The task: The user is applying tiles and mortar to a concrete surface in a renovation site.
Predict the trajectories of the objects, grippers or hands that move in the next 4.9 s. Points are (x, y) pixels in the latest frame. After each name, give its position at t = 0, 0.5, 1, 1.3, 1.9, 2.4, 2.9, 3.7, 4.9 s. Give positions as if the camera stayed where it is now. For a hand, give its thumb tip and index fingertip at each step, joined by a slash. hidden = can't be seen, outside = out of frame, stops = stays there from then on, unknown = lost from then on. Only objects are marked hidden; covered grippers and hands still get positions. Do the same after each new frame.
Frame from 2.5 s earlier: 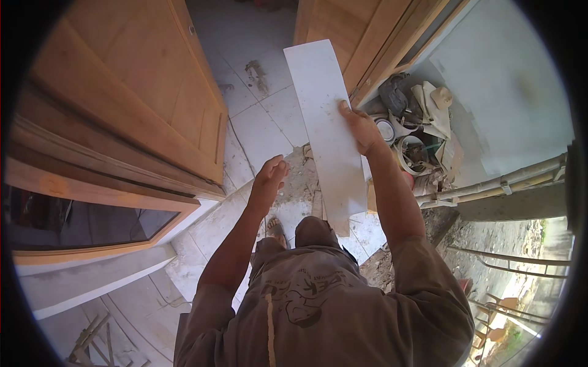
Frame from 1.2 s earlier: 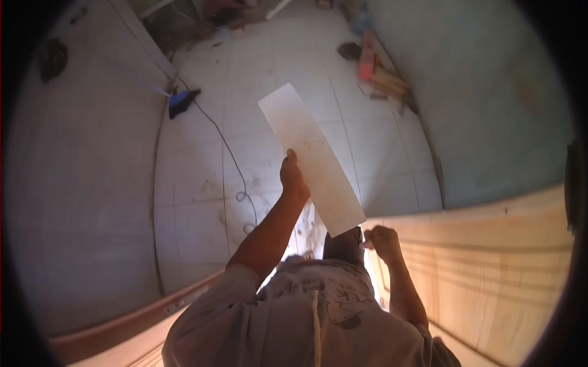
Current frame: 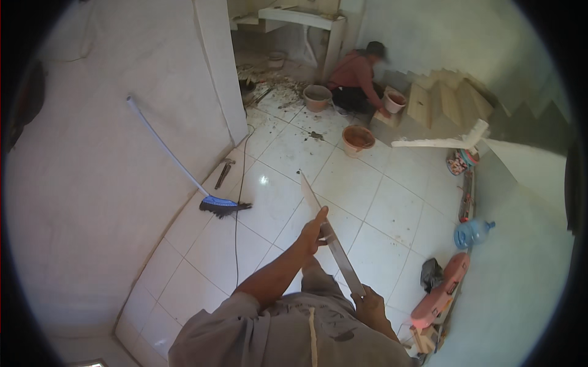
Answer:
long white ceramic tile strip: (332, 239) (302, 107) (285, 49) (271, 43) (255, 29) (245, 33) (249, 36) (253, 33) (255, 30)
left hand: (323, 210)/(327, 222) (291, 95)/(298, 108) (276, 42)/(280, 50) (263, 38)/(267, 42) (235, 25)/(238, 34) (234, 29)/(239, 33) (237, 33)/(241, 35) (243, 32)/(245, 33) (243, 29)/(246, 32)
right hand: (354, 294)/(356, 288) (328, 128)/(335, 132) (305, 59)/(308, 59) (292, 48)/(293, 48) (276, 30)/(275, 29) (259, 34)/(260, 35) (264, 38)/(267, 40) (267, 32)/(271, 33) (267, 30)/(275, 30)

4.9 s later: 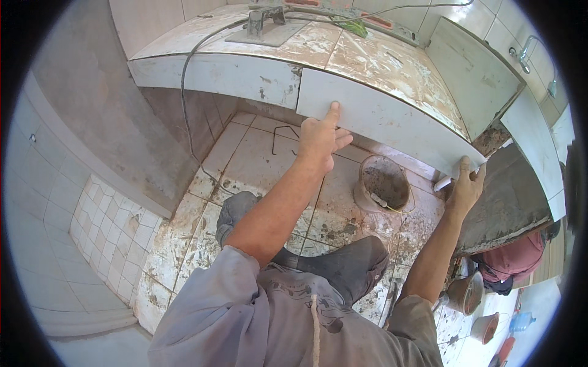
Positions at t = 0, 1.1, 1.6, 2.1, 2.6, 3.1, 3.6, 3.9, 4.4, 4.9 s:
long white ceramic tile strip: (395, 122) (389, 123) (380, 148) (400, 171) (412, 179) (384, 223) (342, 242) (350, 241) (398, 179) (401, 164)
left hand: (334, 102)/(337, 112) (332, 99)/(337, 114) (310, 121)/(329, 126) (342, 135)/(357, 139) (347, 137)/(365, 142) (324, 159)/(350, 175) (316, 184)/(326, 189) (333, 197)/(348, 192) (365, 153)/(379, 150) (365, 144)/(376, 139)
right hand: (465, 157)/(478, 158) (457, 153)/(471, 160) (451, 182)/(458, 185) (467, 230)/(466, 228) (486, 241)/(488, 241) (443, 307)/(453, 298) (386, 340)/(384, 299) (363, 282)/(362, 274) (433, 226)/(451, 235) (441, 211)/(459, 219)

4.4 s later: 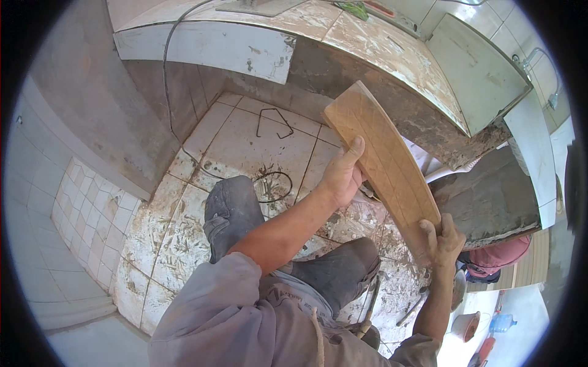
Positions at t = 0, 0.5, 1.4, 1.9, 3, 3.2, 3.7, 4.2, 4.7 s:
long white ceramic tile strip: (390, 170) (395, 154) (382, 133) (388, 136) (387, 126) (382, 122) (370, 141) (316, 227) (351, 205)
left hand: (358, 139)/(372, 137) (358, 129)/(369, 126) (346, 113)/(363, 110) (349, 115)/(362, 114) (344, 107)/(357, 105) (339, 104)/(352, 98) (336, 125)/(345, 121) (286, 173)/(300, 175) (284, 151)/(297, 155)
right hand: (424, 222)/(441, 233) (434, 207)/(451, 217) (435, 187)/(457, 198) (437, 188)/(455, 197) (438, 168)/(460, 177) (435, 162)/(457, 168) (423, 182)/(441, 185) (340, 262)/(336, 256) (416, 257)/(414, 247)

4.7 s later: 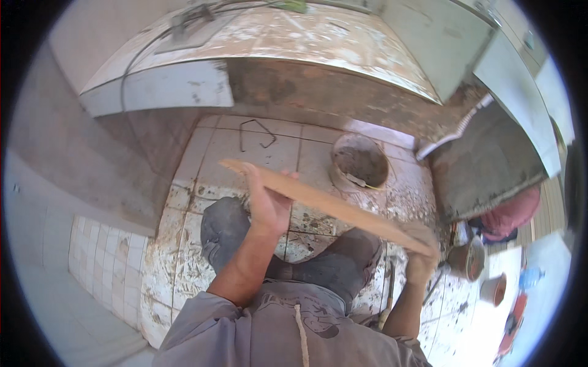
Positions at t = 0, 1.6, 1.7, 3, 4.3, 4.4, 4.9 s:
long white ceramic tile strip: (329, 205) (352, 98) (352, 98) (351, 101) (345, 101) stops
left hand: (251, 167)/(270, 165) (277, 111)/(288, 114) (275, 110)/(286, 112) (257, 93)/(277, 110) (259, 98)/(279, 104) (260, 98)/(279, 103) (273, 105)/(282, 111)
right hand: (410, 243)/(407, 233) (461, 139)/(455, 131) (460, 137)/(454, 130) (440, 117)/(457, 125) (421, 109)/(461, 131) unknown

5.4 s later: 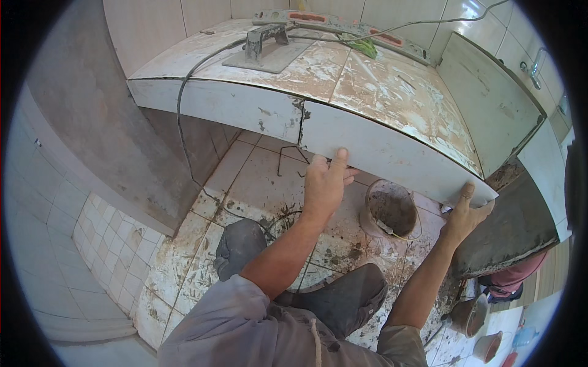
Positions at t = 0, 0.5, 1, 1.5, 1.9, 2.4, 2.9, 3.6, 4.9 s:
long white ceramic tile strip: (400, 158) (398, 157) (396, 160) (396, 159) (394, 155) (388, 155) (403, 161) (409, 165) (404, 163)
left hand: (343, 149)/(344, 156) (341, 148)/(345, 153) (335, 147)/(341, 158) (335, 157)/(335, 163) (332, 171)/(333, 122) (320, 156)/(333, 107) (315, 148)/(329, 106) (319, 146)/(320, 99) (320, 145)/(337, 102)
right hand: (469, 180)/(492, 200) (441, 188)/(495, 195) (423, 199)/(477, 171) (437, 193)/(451, 158) (436, 193)/(456, 158) (435, 196)/(454, 160) (435, 196)/(449, 159) (430, 187)/(444, 156) (435, 194)/(455, 166)

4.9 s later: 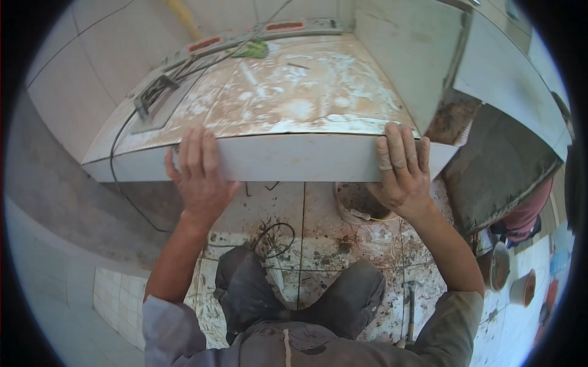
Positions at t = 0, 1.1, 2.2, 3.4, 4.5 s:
long white ceramic tile strip: (312, 157) (294, 149) (282, 153) (299, 162) (238, 265)
left hand: (233, 170)/(209, 133) (266, 208)/(230, 179) (219, 169)/(229, 174) (221, 184)/(243, 171) (213, 257)/(234, 225)
right hand: (375, 172)/(378, 135) (335, 163)/(298, 127) (342, 169)/(295, 127) (351, 185)/(321, 149) (263, 216)/(256, 173)

